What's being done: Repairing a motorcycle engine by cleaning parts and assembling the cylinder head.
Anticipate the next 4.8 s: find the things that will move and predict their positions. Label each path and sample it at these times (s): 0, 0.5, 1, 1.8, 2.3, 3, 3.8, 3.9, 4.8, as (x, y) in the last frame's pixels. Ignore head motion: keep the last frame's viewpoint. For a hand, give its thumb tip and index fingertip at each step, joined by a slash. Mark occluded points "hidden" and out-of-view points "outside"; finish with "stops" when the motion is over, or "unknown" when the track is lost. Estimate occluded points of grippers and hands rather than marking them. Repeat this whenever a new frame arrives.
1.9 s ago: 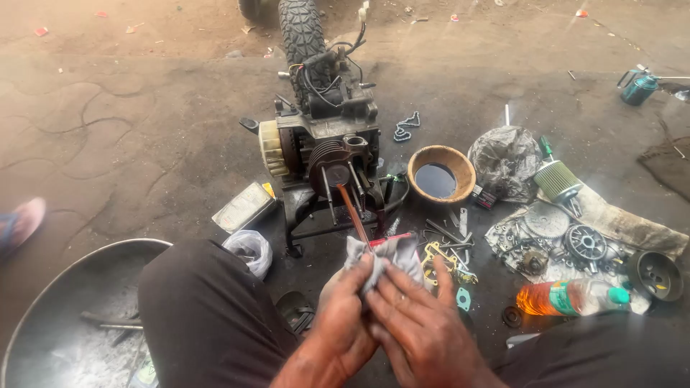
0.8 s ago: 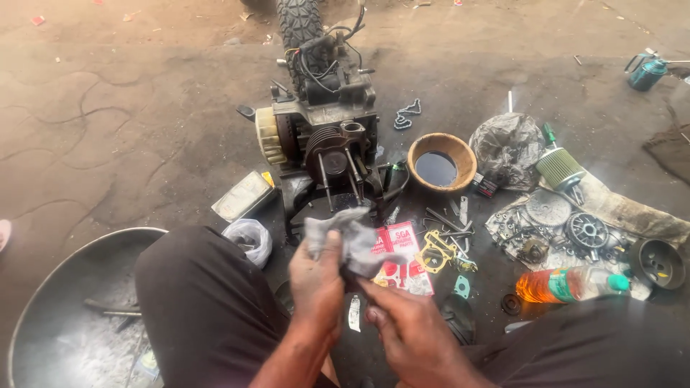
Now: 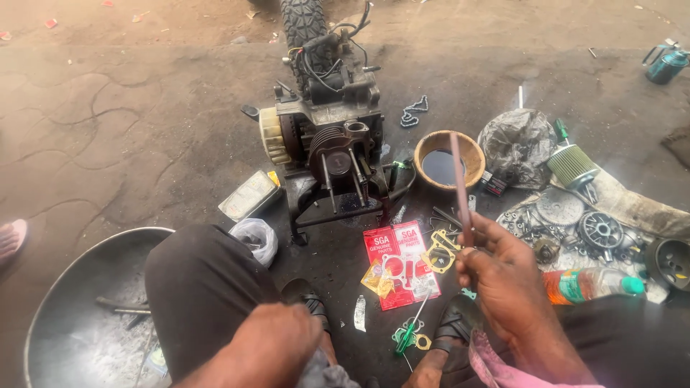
grey cloth rag: (321, 373) (377, 278) (378, 265) (367, 323) stops
reddish-brown chain guide strip: (461, 194) (392, 213) (396, 227) (440, 166) (467, 128) (480, 121) (422, 176) (423, 185) (368, 202)
metal timing chain: hidden hidden hidden hidden hidden (351, 177) (366, 173) (365, 172) (337, 168)
left hand: (293, 352)/(298, 334) (357, 322)/(341, 246) (305, 325)/(378, 270) outside/(235, 383) (366, 254)/(356, 233) (355, 195)/(347, 208) (392, 201)/(376, 189) (388, 189)/(377, 186) (340, 178)/(334, 177)
right hand: (460, 254)/(458, 218) (368, 288)/(361, 272) (380, 267)/(384, 266) (415, 239)/(413, 231) (455, 177)/(447, 158) (472, 168)/(463, 160) (452, 197)/(447, 187) (450, 206)/(448, 203) (383, 232)/(380, 234)

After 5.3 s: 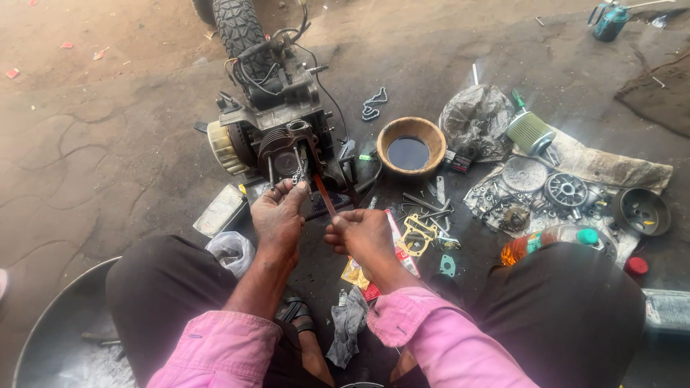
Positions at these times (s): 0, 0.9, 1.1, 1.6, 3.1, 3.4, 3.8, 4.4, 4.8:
reddish-brown chain guide strip: (326, 197) (316, 177) (315, 177) (316, 174) (319, 164) hidden hidden hidden hidden
metal timing chain: (300, 174) (296, 175) (296, 176) (301, 171) (301, 174) (295, 174) (311, 179) (320, 182) (318, 182)
left hand: (302, 184)/(298, 185) (298, 183)/(295, 184) (299, 183)/(296, 182) (301, 182)/(297, 183) (302, 183)/(297, 183) (299, 186)/(294, 187) (324, 200)/(317, 200) (333, 208)/(321, 202) (329, 227)/(317, 230)
right hand: (336, 218)/(335, 219) (317, 186)/(317, 197) (318, 187)/(317, 196) (320, 186)/(319, 195) (320, 170)/(320, 179) (341, 174)/(337, 181) (364, 200)/(366, 197) (378, 289)/(388, 292) (406, 272)/(417, 268)

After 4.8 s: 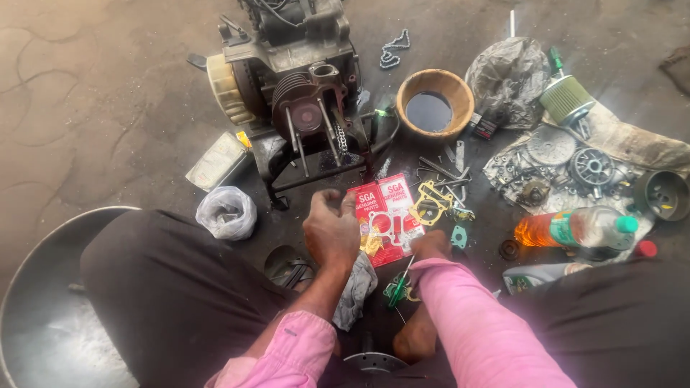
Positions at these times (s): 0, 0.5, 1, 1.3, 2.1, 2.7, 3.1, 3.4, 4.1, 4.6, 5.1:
metal timing chain: (342, 138) (342, 138) (342, 138) (342, 138) (342, 138) (342, 138) (342, 138) (342, 138) (342, 138) (342, 158) (339, 147)
grey metal cylinder head gasket: (387, 226) (387, 226) (411, 163) (344, 182) (342, 176) (338, 171) (335, 169) (333, 168) (332, 171) (329, 166) (326, 167)
left hand: (352, 194)/(336, 197) (340, 196)/(335, 203) (287, 189)/(291, 193) (269, 168)/(274, 172) (291, 171)/(288, 170) (290, 168)/(288, 169) (289, 166)/(286, 168) (289, 167)/(288, 168) (318, 205)/(310, 194) (349, 192)/(343, 176) (350, 188)/(346, 171)
right hand: (415, 242)/(426, 239) (418, 227)/(421, 228) (451, 163)/(446, 164) (382, 191)/(382, 194) (376, 191)/(374, 192) (374, 186)/(372, 184) (369, 181)/(368, 178) (370, 181)/(368, 183) (371, 190)/(370, 168) (372, 187)/(375, 172) (349, 184)/(343, 162)

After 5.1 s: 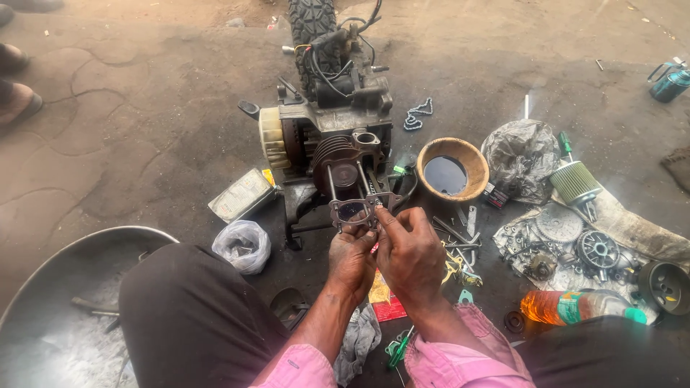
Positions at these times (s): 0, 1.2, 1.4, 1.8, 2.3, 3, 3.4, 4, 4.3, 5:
metal timing chain: (373, 192) (358, 206) (362, 207) (386, 209) (412, 219) (379, 203) (359, 200) (359, 200) (354, 194) (354, 190)
grey metal cylinder head gasket: (361, 210) (364, 216) (364, 216) (364, 216) (376, 202) (370, 202) (366, 202) stops
left hand: (375, 229)/(372, 213) (386, 226)/(377, 217) (386, 228)/(375, 217) (367, 247)/(350, 235) (373, 210)/(380, 198) (362, 205)/(367, 178) (362, 202)/(362, 183) (334, 210)/(328, 189) (336, 210)/(325, 185) (333, 212)/(329, 178)

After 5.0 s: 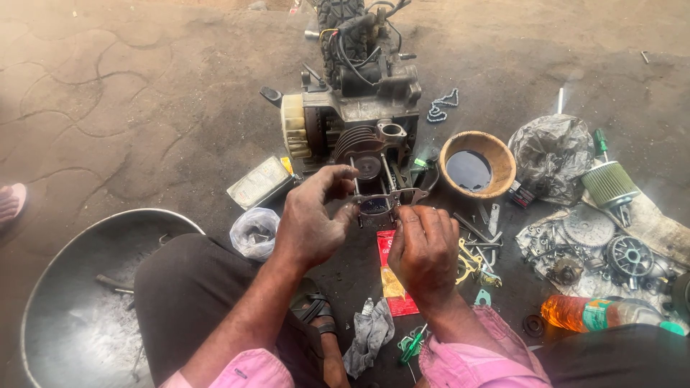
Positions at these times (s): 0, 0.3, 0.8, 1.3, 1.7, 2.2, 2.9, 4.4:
grey metal cylinder head gasket: (386, 204) (385, 205) (394, 202) (396, 200) (399, 196) (402, 194) (390, 204) (387, 203)
left hand: (356, 208)/(354, 172) (355, 208)/(352, 176) (393, 208)/(385, 193) (402, 205)/(390, 190) (403, 202)/(395, 186) (397, 204)/(396, 190) (389, 234)/(394, 237) (365, 201)/(358, 230)
right hand: (401, 222)/(402, 207) (404, 222)/(404, 206) (406, 219)/(407, 202) (409, 219)/(412, 203) (411, 217)/(413, 202) (410, 224)/(413, 210) stops

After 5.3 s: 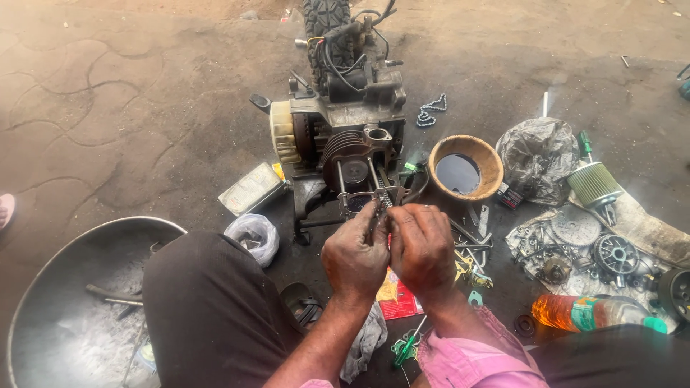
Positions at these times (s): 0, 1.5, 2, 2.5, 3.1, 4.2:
grey metal cylinder head gasket: (370, 199) (362, 170) (362, 170) (362, 170) (364, 168) (363, 156)
left hand: (386, 217)/(373, 200) (379, 221)/(396, 217) (383, 230)/(396, 233) (388, 232)/(401, 234) (342, 189)/(340, 193) (339, 158)/(325, 145)
right hand: (397, 221)/(395, 207) (389, 229)/(389, 215) (404, 223)/(404, 208) (403, 205)/(406, 192) (379, 153)/(386, 146) (384, 145)/(392, 148)

